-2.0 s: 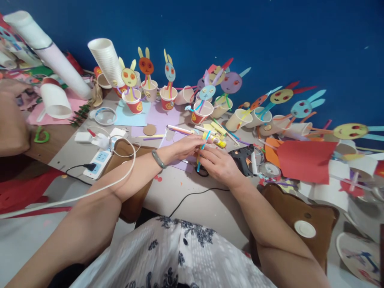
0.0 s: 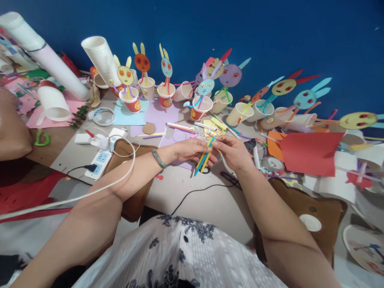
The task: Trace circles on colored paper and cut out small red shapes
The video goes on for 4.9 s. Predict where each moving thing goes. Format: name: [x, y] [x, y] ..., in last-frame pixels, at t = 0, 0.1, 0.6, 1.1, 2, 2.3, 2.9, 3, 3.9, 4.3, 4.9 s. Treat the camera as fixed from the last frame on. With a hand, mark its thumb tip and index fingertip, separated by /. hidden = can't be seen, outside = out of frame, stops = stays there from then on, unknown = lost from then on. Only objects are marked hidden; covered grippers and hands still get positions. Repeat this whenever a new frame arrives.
bunch of short yellow straws: [206, 156] [206, 156] [205, 158] [208, 155] [206, 155] [208, 154] [218, 143] [219, 144] [211, 153] [209, 155] [208, 153]
blue straw: [204, 157] [204, 157] [202, 160] [208, 157] [204, 158] [206, 157] [215, 148] [217, 148] [210, 158] [207, 157] [206, 155]
left hand: [215, 150]/[215, 155] [215, 151]/[215, 155] [216, 153]/[215, 157] [216, 152]/[217, 157] [219, 149]/[216, 155] [218, 150]/[219, 155] [218, 156]/[219, 157] [217, 159]/[219, 156] [219, 152]/[214, 155] stops
right hand: [211, 142]/[213, 142] [211, 142]/[214, 142] [208, 144]/[211, 147] [212, 140]/[217, 144] [212, 140]/[212, 134] [212, 139]/[215, 146] [227, 130]/[229, 135] [227, 130]/[228, 134] [213, 140]/[221, 145] [211, 141]/[218, 144] [213, 140]/[213, 137]

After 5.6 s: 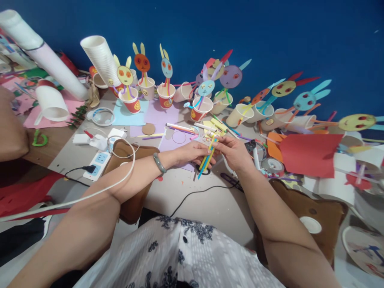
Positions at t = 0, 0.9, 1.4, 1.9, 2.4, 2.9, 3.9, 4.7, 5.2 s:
red paper sheet: [309, 155] [309, 155] [309, 155] [309, 155] [309, 155] [309, 155] [316, 150] [309, 158] [309, 158]
right hand: [211, 143]/[214, 143] [211, 144]/[216, 144] [214, 142]/[217, 143] [240, 149]/[240, 148] [303, 182]/[297, 180] [285, 177]/[284, 178] [294, 169]/[289, 165] [266, 171]/[259, 170] [276, 171]/[270, 172]

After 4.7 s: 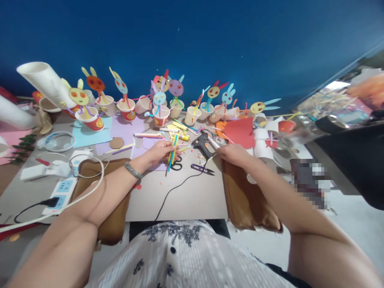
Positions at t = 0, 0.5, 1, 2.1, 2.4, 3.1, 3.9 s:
bunch of short yellow straws: [174, 150] [174, 150] [173, 149] [168, 139] stops
blue straw: [173, 153] [173, 153] [172, 152] [169, 144] stops
long white straw: hidden [220, 158] [217, 136] [174, 148] [173, 149] [172, 148] [181, 141]
left hand: [178, 147]/[177, 150] [179, 147]/[177, 150] [179, 146]/[178, 149] [175, 135]/[173, 139] [176, 136]/[174, 140] stops
right hand: [221, 154]/[218, 154] [227, 151]/[224, 153] [214, 137]/[218, 138] [172, 146]/[178, 148] [170, 149]/[177, 150] [171, 148]/[176, 152] [179, 141]/[182, 146]

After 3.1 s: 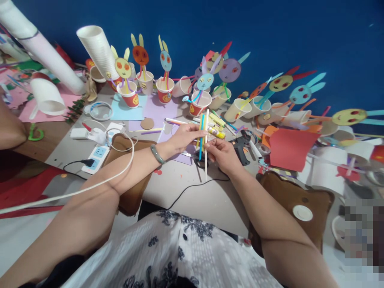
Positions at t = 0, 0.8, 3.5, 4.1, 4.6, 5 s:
long white straw: [206, 144] [218, 139] [291, 168] stops
long white straw: hidden hidden hidden [219, 113] [210, 119] [209, 120]
right hand: [203, 144]/[207, 149] [217, 138]/[218, 145] outside [216, 140]/[220, 145] [204, 142]/[210, 147] [205, 144]/[210, 147]

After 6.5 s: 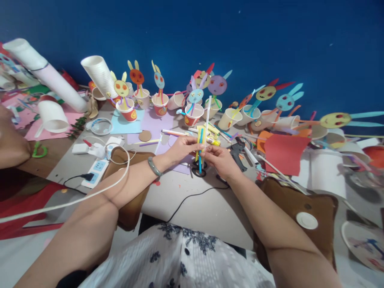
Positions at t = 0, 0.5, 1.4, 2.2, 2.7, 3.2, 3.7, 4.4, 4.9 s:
bunch of short yellow straws: [202, 143] [200, 144] [200, 146] [197, 146] [185, 128] [200, 148] [204, 159] [206, 157] [198, 143]
blue straw: [201, 150] [199, 150] [199, 155] [200, 158] [196, 163] [216, 131] [211, 130] stops
long white straw: [207, 126] [205, 127] [205, 131] [196, 130] [179, 112] [201, 138] [213, 144] [225, 134] [202, 164]
left hand: [207, 147]/[204, 149] [207, 146]/[201, 148] [209, 149]/[207, 151] [207, 140]/[203, 144] [193, 122]/[190, 126] [209, 146]/[204, 149] [217, 160]/[206, 164] [216, 160]/[213, 167] [206, 141]/[209, 148]
right hand: [199, 153]/[205, 154] [198, 153]/[205, 158] [196, 157]/[203, 162] [198, 157]/[205, 161] [202, 171]/[207, 174] [220, 141]/[220, 139] [209, 147]/[215, 152] [220, 135]/[224, 143] [204, 161]/[199, 160]

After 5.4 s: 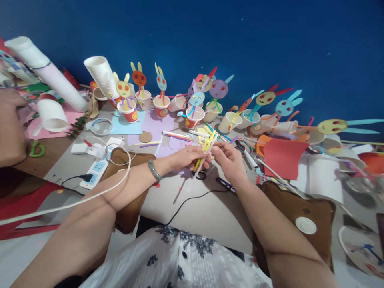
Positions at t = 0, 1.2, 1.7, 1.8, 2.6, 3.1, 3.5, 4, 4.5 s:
bunch of short yellow straws: [205, 151] [211, 148] [214, 147] [215, 147] [206, 159] [206, 160] [206, 163] [206, 163] [204, 160]
long white straw: [203, 159] [196, 167] [196, 162] [198, 161] [195, 177] [200, 180] [199, 183] [200, 184] [194, 181]
left hand: [212, 152]/[209, 161] [203, 142]/[201, 140] [207, 144]/[205, 143] [208, 145]/[205, 145] [212, 161]/[208, 164] [214, 160]/[211, 167] [214, 163]/[212, 168] [214, 162]/[211, 171] [213, 163]/[208, 166]
right hand: [212, 147]/[211, 150] [214, 146]/[215, 152] [216, 144]/[219, 152] [217, 144]/[221, 152] [205, 153]/[211, 158] stops

